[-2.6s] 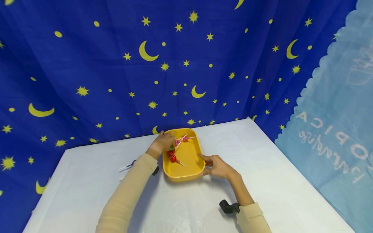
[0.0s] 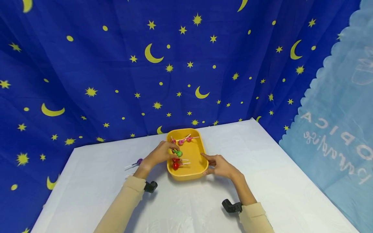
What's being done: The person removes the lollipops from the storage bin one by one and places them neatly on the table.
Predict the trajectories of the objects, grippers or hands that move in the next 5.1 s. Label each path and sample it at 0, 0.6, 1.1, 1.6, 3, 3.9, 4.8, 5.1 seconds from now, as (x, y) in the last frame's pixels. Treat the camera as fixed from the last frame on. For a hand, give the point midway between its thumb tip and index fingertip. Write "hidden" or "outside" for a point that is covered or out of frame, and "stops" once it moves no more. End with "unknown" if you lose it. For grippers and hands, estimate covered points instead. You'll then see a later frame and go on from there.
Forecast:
green lollipop: (179, 153) (172, 154) (152, 171) (132, 184) (134, 195) (135, 195) (138, 197) (139, 196)
left hand: (178, 154) (171, 155) (151, 172) (131, 186) (135, 198) (136, 199) (136, 197) (135, 194)

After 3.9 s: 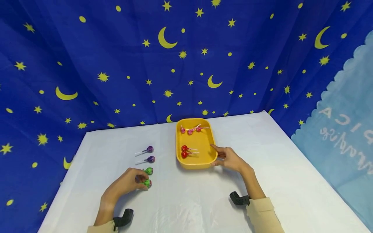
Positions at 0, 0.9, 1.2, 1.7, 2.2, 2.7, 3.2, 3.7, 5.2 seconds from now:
red lollipop: (185, 154) (185, 154) (185, 154) (185, 154) (185, 154) (185, 154) (186, 155) (188, 155) (194, 158)
left hand: (147, 186) (147, 184) (146, 181) (163, 167) (181, 151) (188, 154) (186, 154) (187, 156) (193, 157)

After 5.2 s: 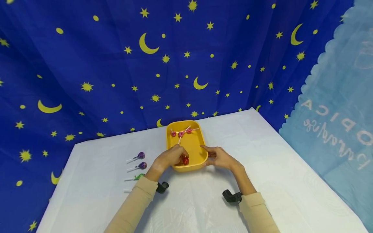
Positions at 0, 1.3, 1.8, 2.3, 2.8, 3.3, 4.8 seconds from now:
red lollipop: (185, 161) (161, 145) (149, 147) (152, 148) (159, 146) (159, 147) (160, 149)
left hand: (183, 159) (160, 145) (148, 148) (150, 149) (157, 147) (158, 149) (153, 149)

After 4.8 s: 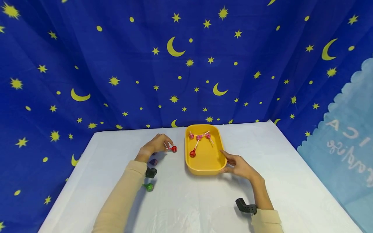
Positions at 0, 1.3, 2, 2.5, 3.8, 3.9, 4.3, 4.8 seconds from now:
red lollipop: (193, 153) (193, 153) (193, 153) (196, 155) (200, 156) (201, 156) (203, 154) (205, 156)
left hand: (167, 148) (174, 142) (193, 151) (193, 154) (199, 157) (199, 157) (200, 155) (202, 156)

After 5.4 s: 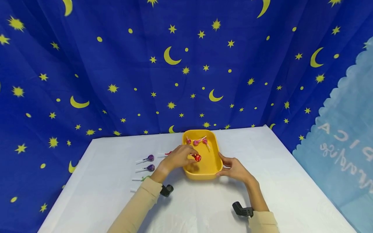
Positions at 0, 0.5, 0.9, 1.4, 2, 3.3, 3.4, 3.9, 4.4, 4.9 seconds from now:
red lollipop: (198, 158) (194, 155) (182, 152) (175, 157) (173, 163) stops
left hand: (197, 159) (192, 157) (182, 155) (174, 159) (171, 165) (171, 167) (171, 167) (172, 163) (176, 154) (187, 147)

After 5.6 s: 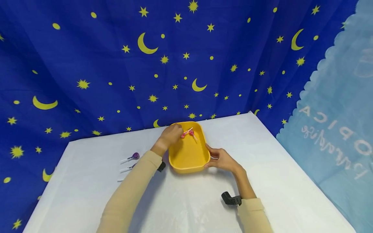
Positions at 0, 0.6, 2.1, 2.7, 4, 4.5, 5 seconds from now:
pink lollipop: hidden hidden (176, 135) (175, 137) (172, 144) (165, 152) (152, 162)
left hand: (178, 136) (176, 136) (176, 132) (178, 136) (170, 144) (163, 152) (150, 161)

